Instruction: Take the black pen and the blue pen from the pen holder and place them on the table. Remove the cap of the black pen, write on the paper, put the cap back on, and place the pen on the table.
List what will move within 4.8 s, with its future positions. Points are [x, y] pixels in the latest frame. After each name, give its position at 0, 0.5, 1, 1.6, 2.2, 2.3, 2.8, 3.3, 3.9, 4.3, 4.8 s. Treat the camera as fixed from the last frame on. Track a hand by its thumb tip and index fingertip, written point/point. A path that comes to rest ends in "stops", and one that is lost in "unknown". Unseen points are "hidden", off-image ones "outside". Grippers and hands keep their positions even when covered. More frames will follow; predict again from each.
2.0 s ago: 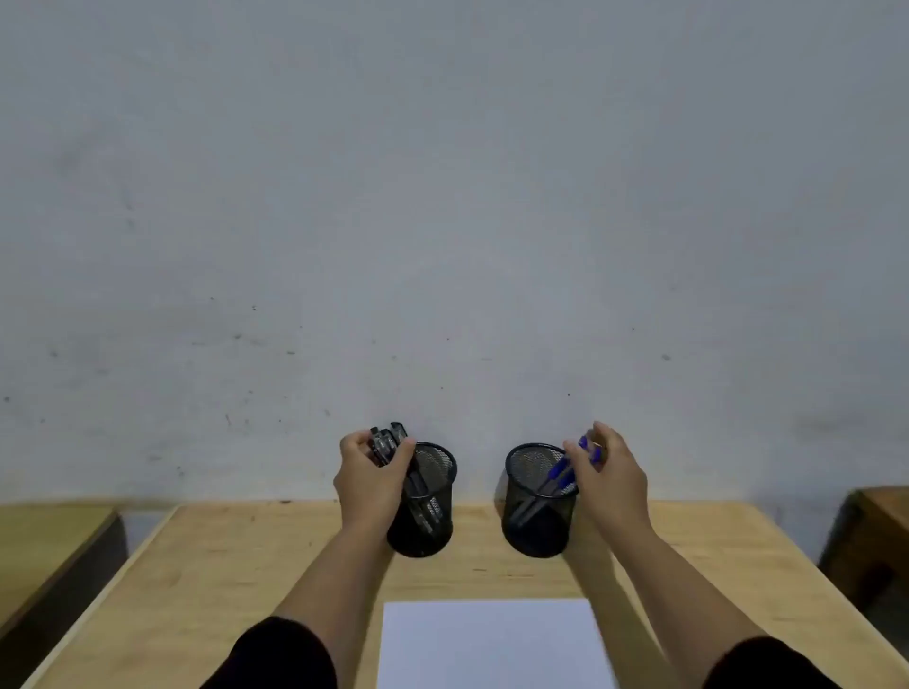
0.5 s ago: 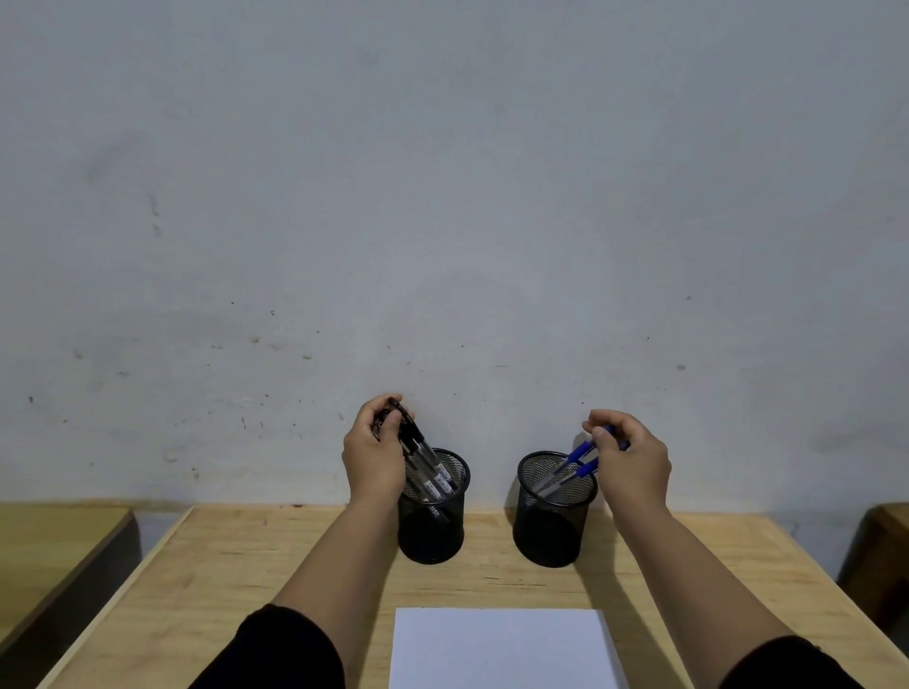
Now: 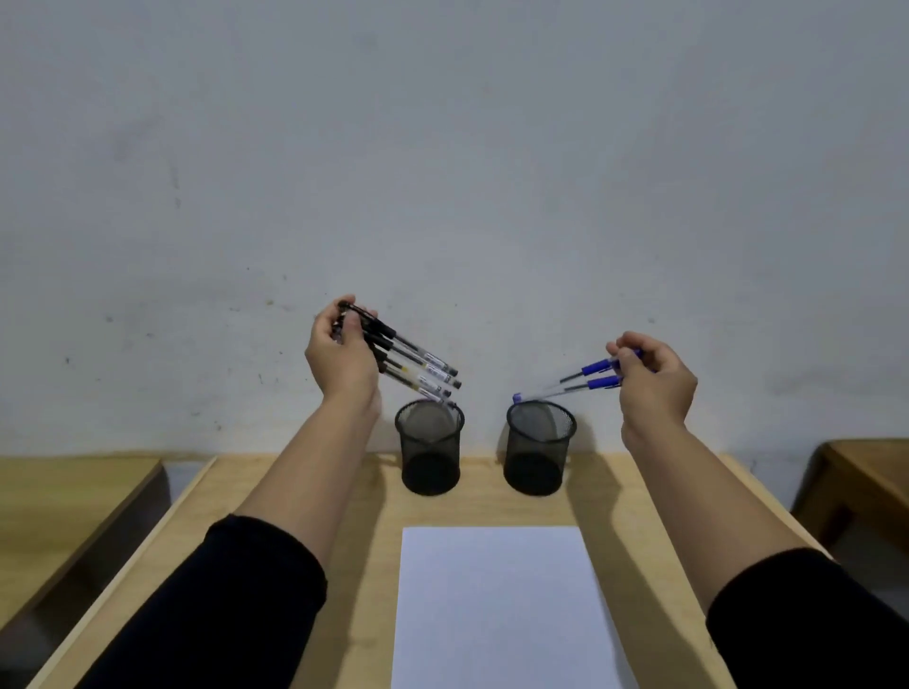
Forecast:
black pen: [395, 375] [406, 512] [409, 518] [396, 523] [392, 519] [392, 520] [427, 481] [507, 511] [504, 560] [514, 602] [484, 576]
black pen: [399, 367] [405, 508] [409, 512] [402, 514] [389, 521] stops
black pen: [405, 357] [403, 499] [408, 504] [405, 508] [391, 513] stops
black pen: [402, 340] [397, 484] [409, 491] [408, 502] [394, 508] stops
pair of blue pens: [582, 379] [593, 507] [568, 504] [555, 511] [572, 519] stops
white paper sheet: [504, 614] [504, 614] [504, 614] [504, 614] [504, 614] [504, 614] [504, 614] [504, 614] [504, 614] outside outside
black pen cap: hidden hidden hidden hidden hidden hidden [365, 486] [339, 511] [366, 554] [363, 564] [363, 564]
left hand: [345, 319]/[353, 303] [339, 474]/[337, 465] [357, 474]/[353, 471] [359, 490]/[367, 488] [360, 510]/[365, 499] [361, 510]/[364, 500] [371, 484]/[382, 477] [347, 518]/[357, 505] [368, 548]/[374, 528] [404, 594]/[411, 580] [416, 636]/[404, 618]
right hand: [623, 353]/[622, 339] [630, 487]/[638, 475] [617, 486]/[612, 479] [570, 492]/[566, 480] [404, 509]/[404, 507] [403, 509]/[403, 508] [428, 470]/[434, 475] [469, 496]/[477, 522] [470, 540]/[452, 547] [473, 586]/[458, 604] [431, 589]/[427, 600]

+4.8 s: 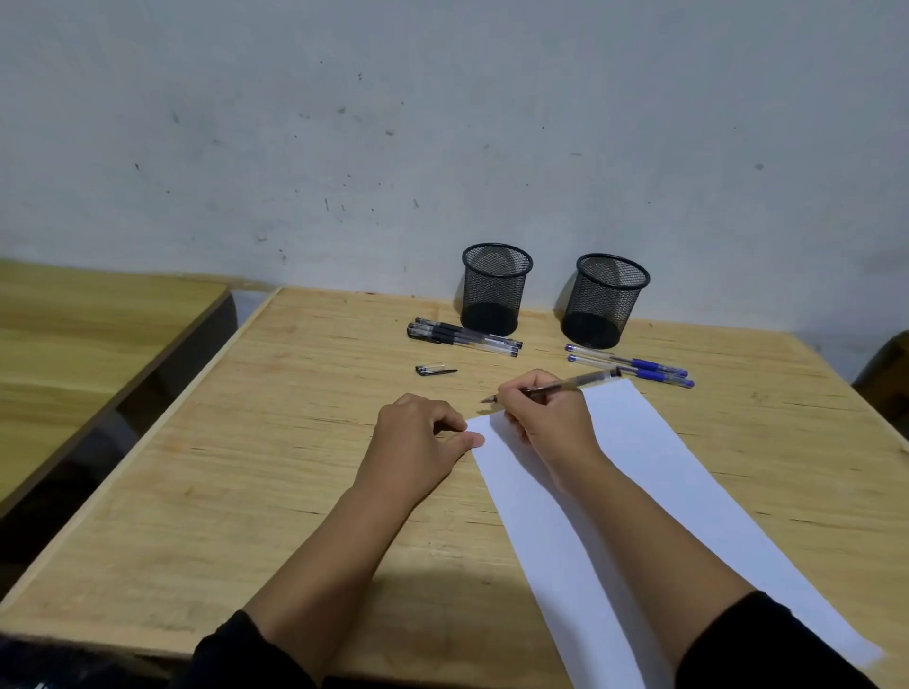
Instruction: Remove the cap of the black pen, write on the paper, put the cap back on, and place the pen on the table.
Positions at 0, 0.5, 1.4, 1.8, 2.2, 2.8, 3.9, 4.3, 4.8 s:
black pen: [554, 386] [537, 403] [539, 401] [539, 401] [541, 397] [565, 379] [566, 343] [551, 363] [485, 375]
black pen cap: [435, 371] [435, 371] [435, 371] [435, 371] [435, 371] [438, 370] [494, 342] [484, 358] [458, 321]
left hand: [484, 432]/[471, 419] [470, 425]/[468, 424] [470, 424]/[470, 423] [471, 423]/[469, 422] [471, 424]/[469, 424] [433, 365]/[427, 359] [492, 343]/[502, 336] [476, 358]/[491, 352] [453, 320]/[464, 294]
right hand: [500, 395]/[499, 400] [488, 410]/[483, 417] [491, 411]/[490, 420] [493, 408]/[493, 418] [498, 405]/[494, 414] [527, 370]/[524, 366] [529, 336]/[537, 338] [513, 354]/[519, 360] [493, 390]/[493, 393]

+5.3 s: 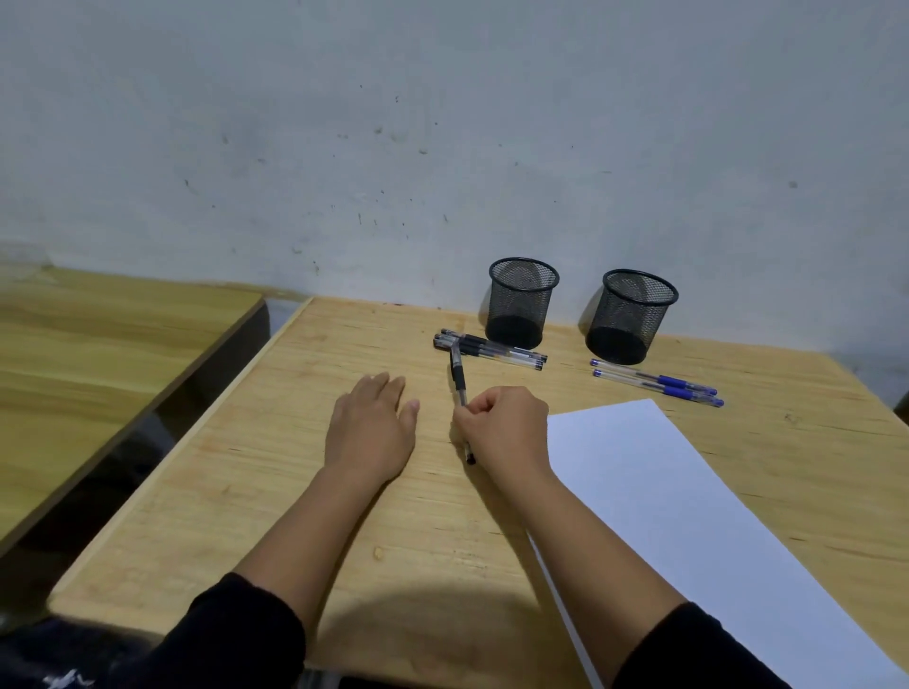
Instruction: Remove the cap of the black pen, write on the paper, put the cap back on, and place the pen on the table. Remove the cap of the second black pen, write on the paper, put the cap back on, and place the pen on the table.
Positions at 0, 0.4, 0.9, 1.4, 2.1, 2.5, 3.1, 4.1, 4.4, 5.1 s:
black pen: [462, 398] [457, 406] [494, 413] stops
black pen: [489, 355] [489, 355] [489, 355] [494, 342] [524, 300] [625, 328] [697, 380] [606, 401] stops
black pen cap: [454, 358] [453, 375] [480, 376] stops
black pen cap: hidden hidden hidden hidden [465, 315] [536, 334] [525, 388] stops
left hand: [413, 394]/[395, 371] [412, 396]/[396, 371] [434, 340]/[437, 325] [442, 340]/[444, 334] [451, 313]/[467, 315] [533, 331]/[544, 329] [530, 384]/[531, 380] [547, 477]/[538, 459] [548, 478]/[540, 450] [545, 483]/[534, 461]
right hand: [464, 411]/[462, 422] [452, 415]/[462, 431] [521, 357]/[524, 348] [527, 358]/[529, 357] [567, 308]/[561, 313] [582, 325]/[583, 327] [640, 367]/[628, 360] [553, 406]/[550, 405] [551, 411]/[543, 416] [552, 412]/[542, 418]

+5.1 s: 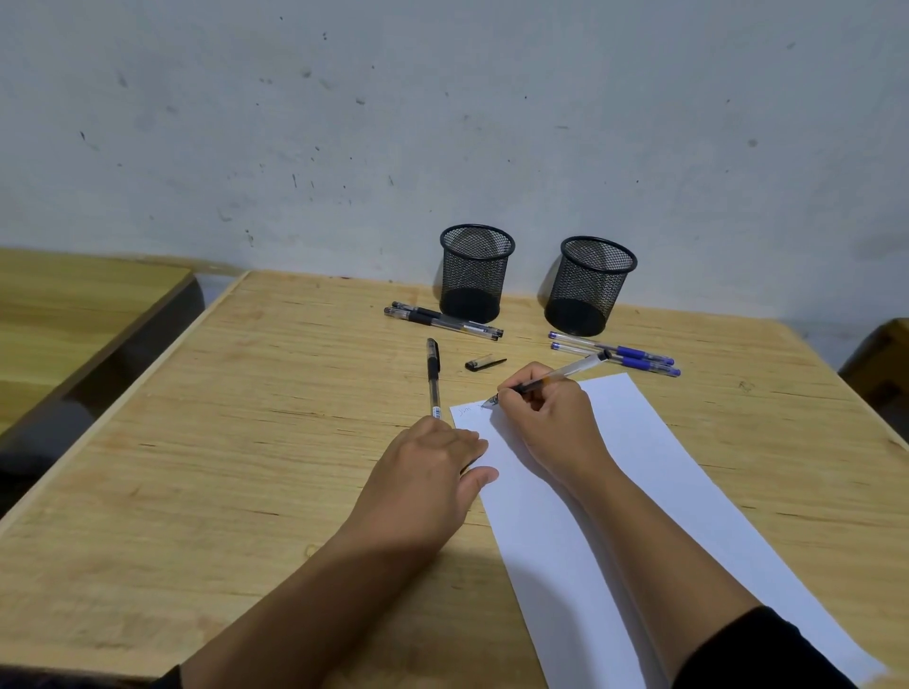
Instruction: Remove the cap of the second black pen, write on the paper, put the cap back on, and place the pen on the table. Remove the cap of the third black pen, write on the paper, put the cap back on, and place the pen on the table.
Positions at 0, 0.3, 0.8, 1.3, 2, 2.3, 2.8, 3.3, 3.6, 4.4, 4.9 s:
black pen: [551, 376] [548, 376] [554, 374] [579, 368] [608, 332] [580, 329] [542, 329] [437, 357] [406, 389] [376, 409] [376, 409]
black pen cap: [484, 364] [484, 364] [484, 364] [484, 364] [497, 347] [505, 336] [470, 325] [407, 308] [394, 342] [370, 368] [370, 368]
left hand: [497, 465]/[487, 441] [495, 467]/[485, 444] [495, 465]/[486, 441] [489, 425]/[489, 409] [490, 341]/[494, 337] [500, 334]/[509, 333] [463, 323]/[477, 323] [402, 308]/[404, 279] [373, 368]/[370, 351] [367, 334]/[368, 324] [396, 307]/[399, 301]
right hand: [506, 388]/[496, 395] [506, 389]/[498, 395] [510, 386]/[504, 392] [529, 370]/[526, 366] [566, 329]/[571, 334] [551, 324]/[558, 329] [540, 332]/[547, 329] [450, 384]/[453, 394] [424, 407]/[419, 415] [455, 356]/[466, 343] [482, 329]/[486, 322]

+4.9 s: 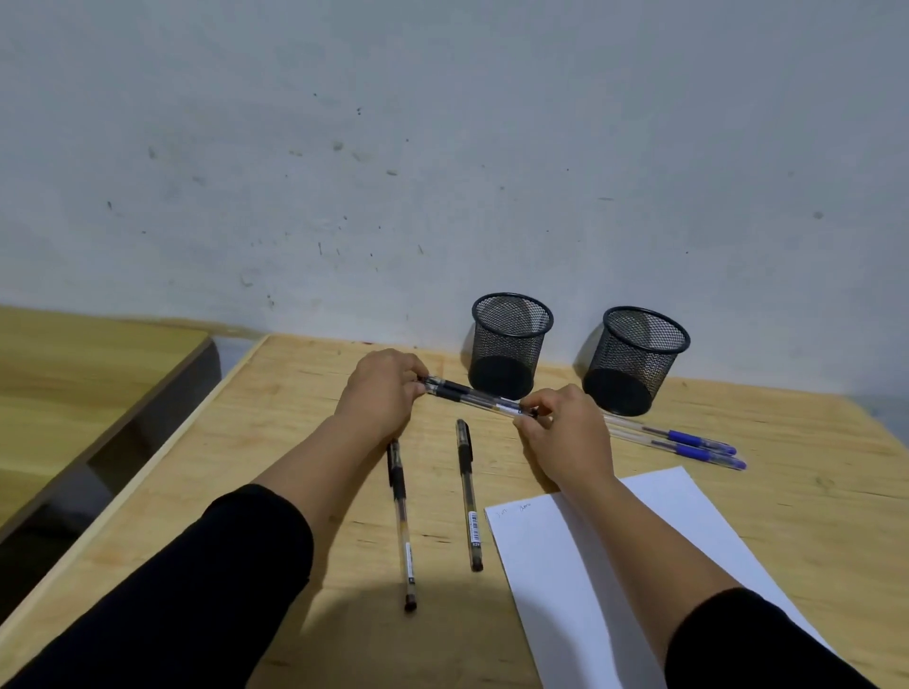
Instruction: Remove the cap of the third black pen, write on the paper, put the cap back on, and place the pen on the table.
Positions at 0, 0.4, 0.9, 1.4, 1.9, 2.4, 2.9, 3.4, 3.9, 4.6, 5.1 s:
black pen: [476, 401] [475, 402] [519, 357] [759, 412] [692, 496] [641, 485] [617, 491] [618, 485] [621, 479] [690, 471] [678, 450]
black pen cap: hidden hidden [448, 355] [464, 375] [531, 461] [524, 465] [524, 465] [524, 465] [524, 465] [526, 455] [553, 435]
left hand: [423, 381]/[425, 373] [421, 385]/[425, 385] [442, 351]/[457, 351] [463, 368]/[478, 368] [528, 457]/[537, 437] [572, 604]/[559, 556] [570, 594]/[561, 550] [572, 596]/[564, 544] [571, 596]/[561, 548] [515, 451]/[519, 444] [546, 430]/[559, 431]
right hand: [518, 409]/[521, 398] [517, 408]/[518, 408] [569, 351]/[557, 357] [673, 371]/[673, 378] [611, 459]/[614, 460] [573, 480]/[563, 479] [559, 490]/[545, 499] [565, 487]/[554, 496] [566, 483]/[558, 493] [633, 446]/[627, 450] [624, 435]/[632, 443]

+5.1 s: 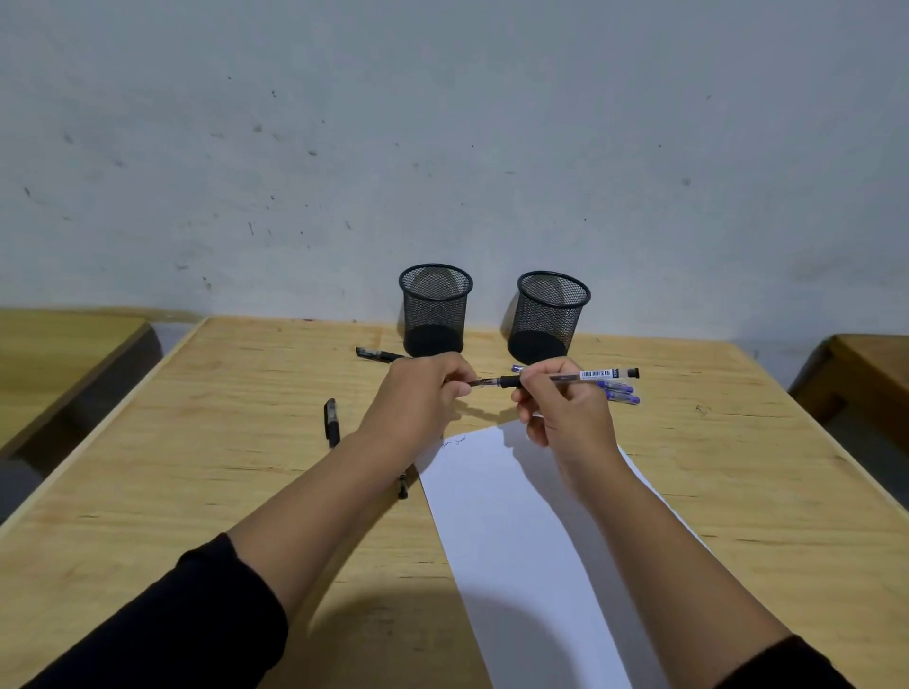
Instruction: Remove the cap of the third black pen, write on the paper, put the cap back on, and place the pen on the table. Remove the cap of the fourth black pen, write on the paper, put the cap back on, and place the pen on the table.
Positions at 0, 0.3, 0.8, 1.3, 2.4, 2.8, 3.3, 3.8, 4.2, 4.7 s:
black pen: [560, 378] [552, 372] [485, 380] [382, 433] [376, 482] stops
black pen: [395, 358] [395, 358] [395, 358] [395, 358] [395, 358] [414, 361] [432, 328] [598, 341] [571, 399] [566, 422]
black pen cap: [472, 384] [478, 377] [419, 363] [358, 387] [361, 423] stops
black pen cap: hidden hidden hidden [362, 358] [362, 358] [372, 353] [380, 331] [337, 313] [448, 417] [448, 423]
left hand: [462, 378]/[474, 378] [471, 373]/[485, 373] [404, 357]/[425, 355] [316, 388]/[321, 362] [315, 387]/[315, 368] [374, 347]/[376, 329] [378, 331]/[389, 327] [333, 314]/[344, 300] [446, 410]/[450, 399] [489, 469]/[482, 451]
right hand: [523, 373]/[526, 378] [514, 369]/[520, 376] [508, 389]/[509, 388] [403, 474]/[395, 481] [422, 407]/[428, 405] [448, 372]/[458, 351] [460, 330]/[463, 329] [565, 318]/[573, 335] [540, 380]/[534, 384] [520, 410]/[520, 417]

